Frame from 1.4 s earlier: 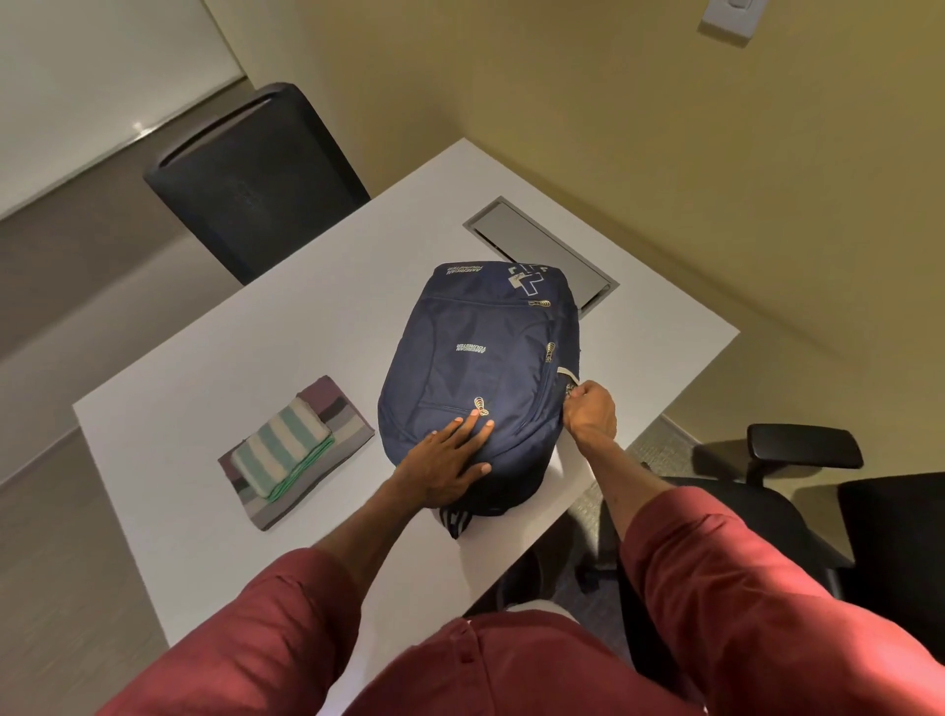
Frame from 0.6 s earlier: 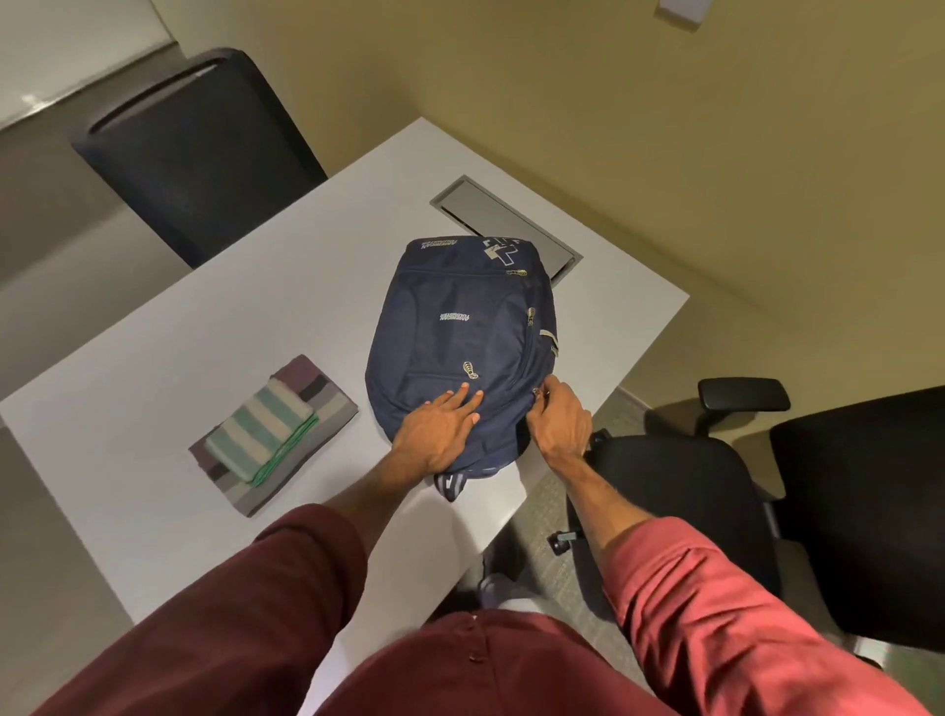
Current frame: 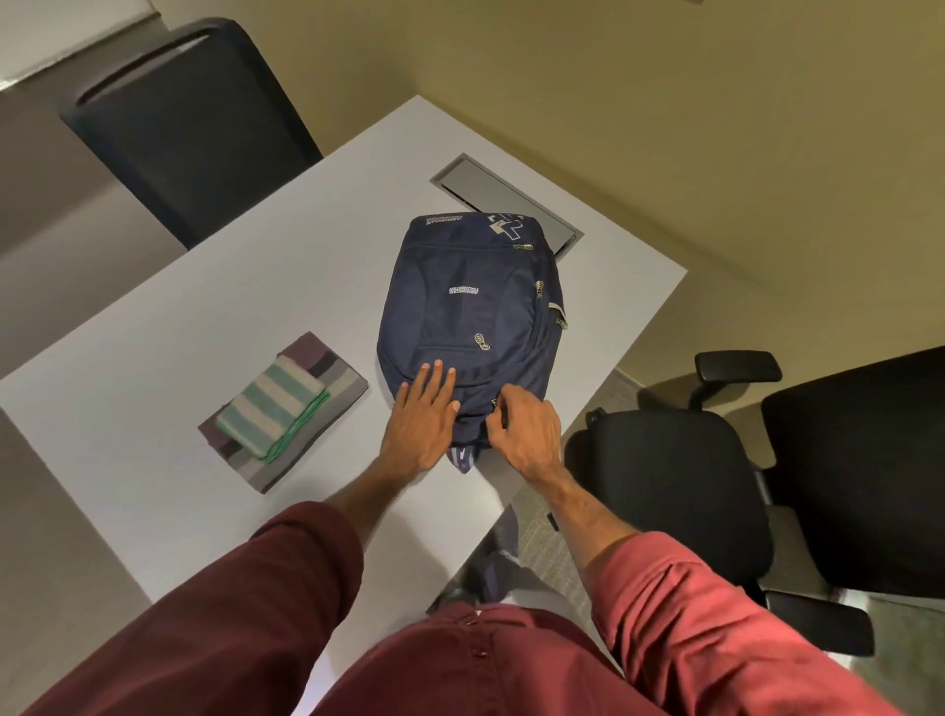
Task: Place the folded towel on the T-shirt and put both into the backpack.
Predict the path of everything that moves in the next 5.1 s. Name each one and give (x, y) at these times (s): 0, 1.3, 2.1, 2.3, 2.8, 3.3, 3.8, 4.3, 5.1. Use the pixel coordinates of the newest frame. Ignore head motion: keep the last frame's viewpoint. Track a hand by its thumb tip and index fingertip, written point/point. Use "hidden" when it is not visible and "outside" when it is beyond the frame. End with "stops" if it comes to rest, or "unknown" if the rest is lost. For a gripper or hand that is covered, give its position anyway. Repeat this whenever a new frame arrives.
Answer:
left hand: (454, 400)/(450, 366) (413, 411)/(412, 405) (369, 394)/(371, 391) (367, 396)/(366, 382) (367, 359)/(362, 350) (365, 321)/(360, 317) (369, 311)/(363, 302) (320, 326)/(305, 305) (241, 425)/(227, 399)
right hand: (500, 406)/(506, 409) (473, 398)/(469, 391) (401, 396)/(409, 389) (407, 392)/(411, 391) (420, 388)/(424, 390) (422, 396)/(427, 393) (423, 397)/(428, 391) (398, 377)/(404, 381) (290, 449)/(276, 411)

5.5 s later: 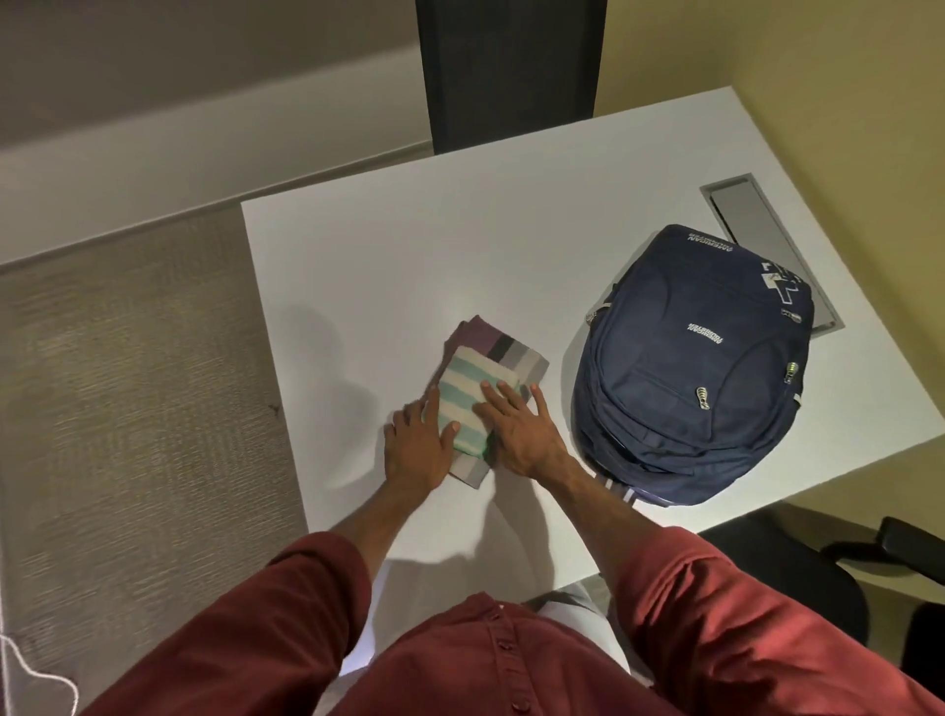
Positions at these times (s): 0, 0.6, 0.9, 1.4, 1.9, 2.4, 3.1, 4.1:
folded striped towel and T-shirt stack: (475, 399) (496, 456) (499, 464) (505, 465) (494, 460) (482, 457) (503, 502) (514, 495)
left hand: (455, 423)/(431, 392) (493, 511)/(456, 473) (502, 529)/(462, 485) (511, 490)/(500, 443) (507, 499)/(509, 445) (510, 494)/(488, 443) (610, 435)/(631, 394) (732, 373)/(772, 333)
right hand: (491, 437)/(479, 401) (517, 489)/(504, 457) (520, 504)/(511, 467) (538, 480)/(560, 446) (513, 473)/(545, 456) (502, 465)/(527, 432) (559, 491)/(555, 461) (565, 495)/(576, 457)

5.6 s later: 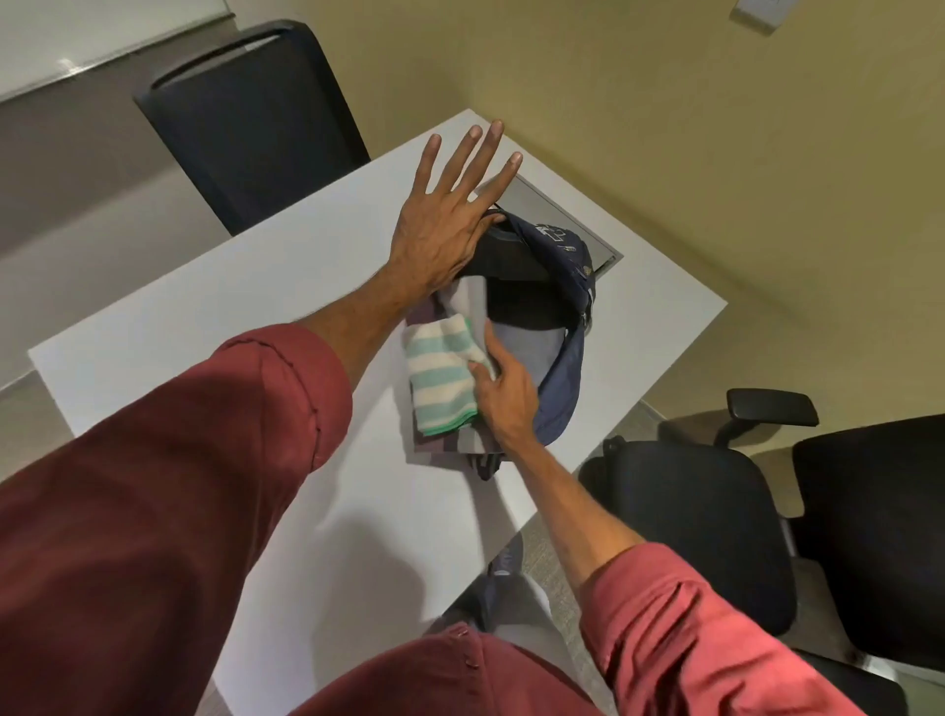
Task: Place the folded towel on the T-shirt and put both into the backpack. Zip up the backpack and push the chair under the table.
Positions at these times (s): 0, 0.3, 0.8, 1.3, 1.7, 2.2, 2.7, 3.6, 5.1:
navy blue backpack: (529, 325) (511, 331) stops
folded striped towel and T-shirt stack: (447, 369) (491, 356) (491, 338) (502, 351) hidden hidden hidden hidden hidden
left hand: (505, 206)/(514, 140) (504, 211)/(513, 145) (513, 210)/(513, 146) (522, 265)/(530, 204) (491, 382)/(503, 315) (442, 392)/(455, 351) (439, 393)/(440, 352) (399, 338)/(389, 315) (419, 325)/(415, 308)
right hand: (478, 359)/(489, 320) (526, 343)/(539, 321) (519, 322)/(528, 314) (482, 384)/(489, 344) (445, 427)/(443, 405) (442, 460)/(431, 430) (453, 361)/(450, 322) (411, 316)/(405, 306) (425, 328)/(420, 318)

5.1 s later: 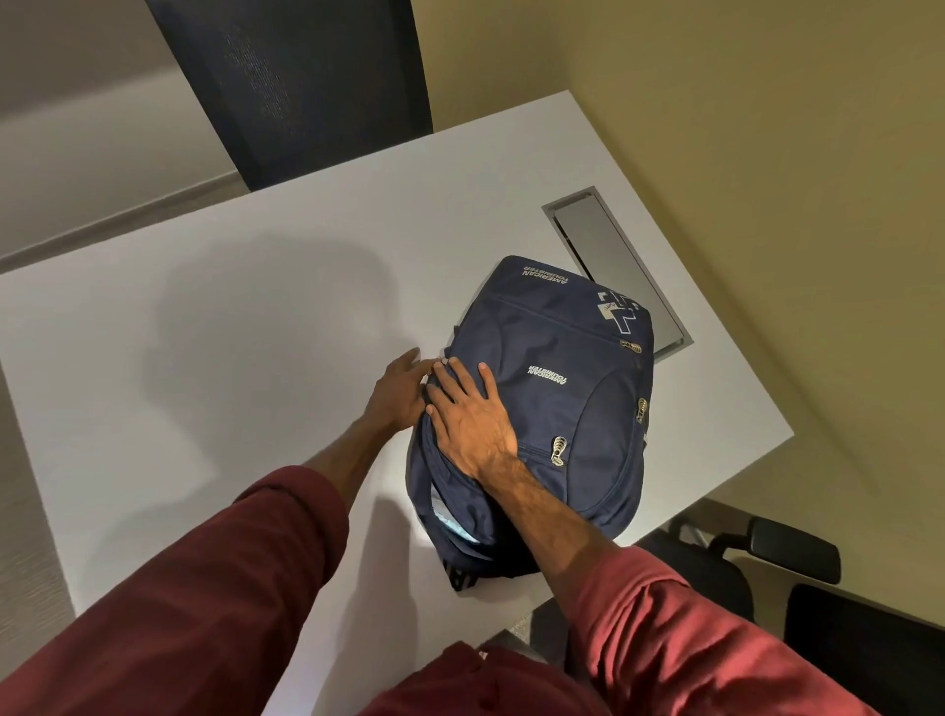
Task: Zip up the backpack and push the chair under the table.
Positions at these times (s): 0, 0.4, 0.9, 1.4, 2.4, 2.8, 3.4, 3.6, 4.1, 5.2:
navy blue backpack: (534, 410) (531, 409) (532, 411) (532, 419) (527, 459) (532, 462) (533, 453) (532, 453) (528, 462) (555, 475)
left hand: (430, 386)/(432, 358) (413, 375)/(414, 366) (389, 401)/(402, 382) (382, 470)/(398, 442) (420, 551)/(428, 514) (439, 567)/(439, 537) (410, 528)/(454, 490) (407, 522)/(457, 489) (424, 526)/(457, 489) (502, 569)/(517, 518)
right hand: (435, 406)/(433, 382) (434, 405)/(432, 382) (434, 397)/(435, 374) (434, 401)/(431, 376) (467, 498)/(456, 444) (469, 517)/(467, 481) (432, 544)/(459, 554) (443, 543)/(454, 551) (491, 583)/(497, 596) (629, 570)/(628, 580)

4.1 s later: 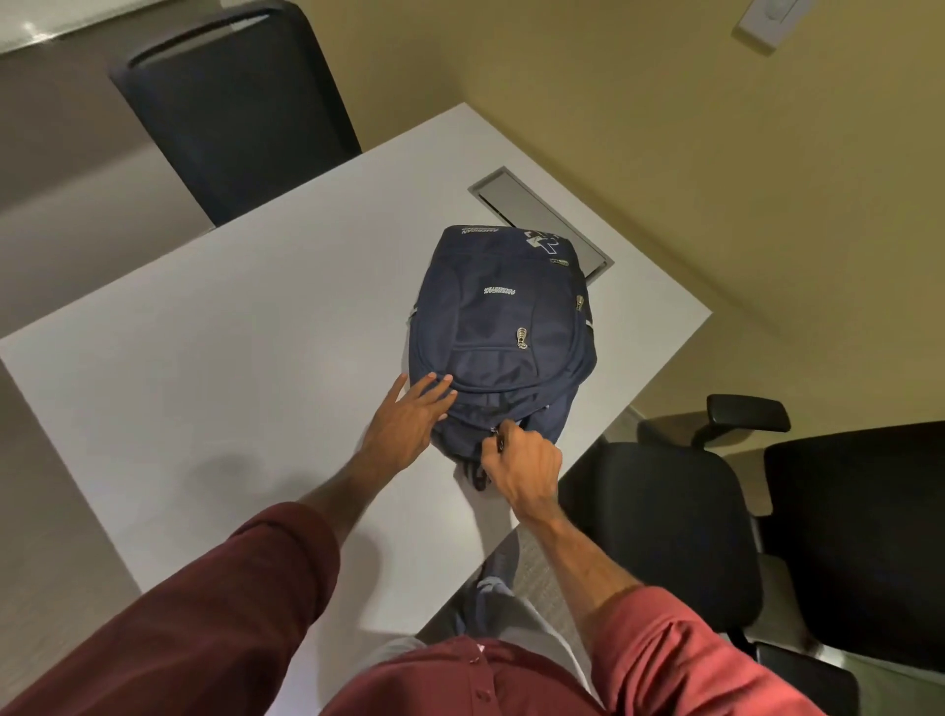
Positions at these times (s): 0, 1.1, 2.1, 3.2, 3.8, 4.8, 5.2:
navy blue backpack: (502, 340) (502, 341) (504, 337) (496, 339) (502, 342) (529, 361) (552, 348)
left hand: (436, 416)/(454, 384) (505, 424)/(507, 389) (574, 402)/(584, 354) (598, 374)/(590, 341) (493, 316)/(468, 284) (537, 348)/(525, 305) (564, 327)/(553, 289)
right hand: (499, 436)/(507, 449) (599, 396)/(603, 411) (624, 369)/(618, 383) (626, 335)/(627, 343) (517, 324)/(549, 287) (544, 356)/(583, 333) (570, 337)/(610, 322)

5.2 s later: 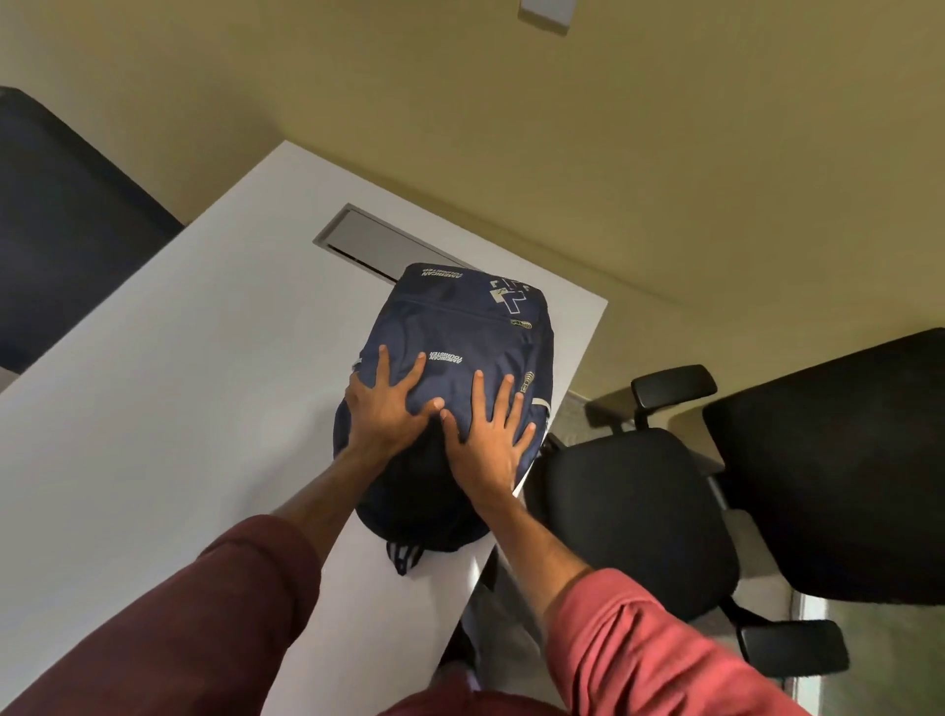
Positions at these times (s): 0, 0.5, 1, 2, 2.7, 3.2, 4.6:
navy blue backpack: (447, 402) (474, 351) (486, 329) stops
left hand: (438, 395)/(417, 351) (469, 338)/(459, 297) (483, 308)/(474, 268) (481, 329)/(474, 298) (532, 500)/(511, 448) (656, 689)/(623, 621) outside
right hand: (446, 408)/(487, 374) (484, 348)/(515, 322) (498, 317)/(530, 293) (510, 327)/(527, 302) (552, 465)/(560, 419) (722, 679)/(716, 611) outside

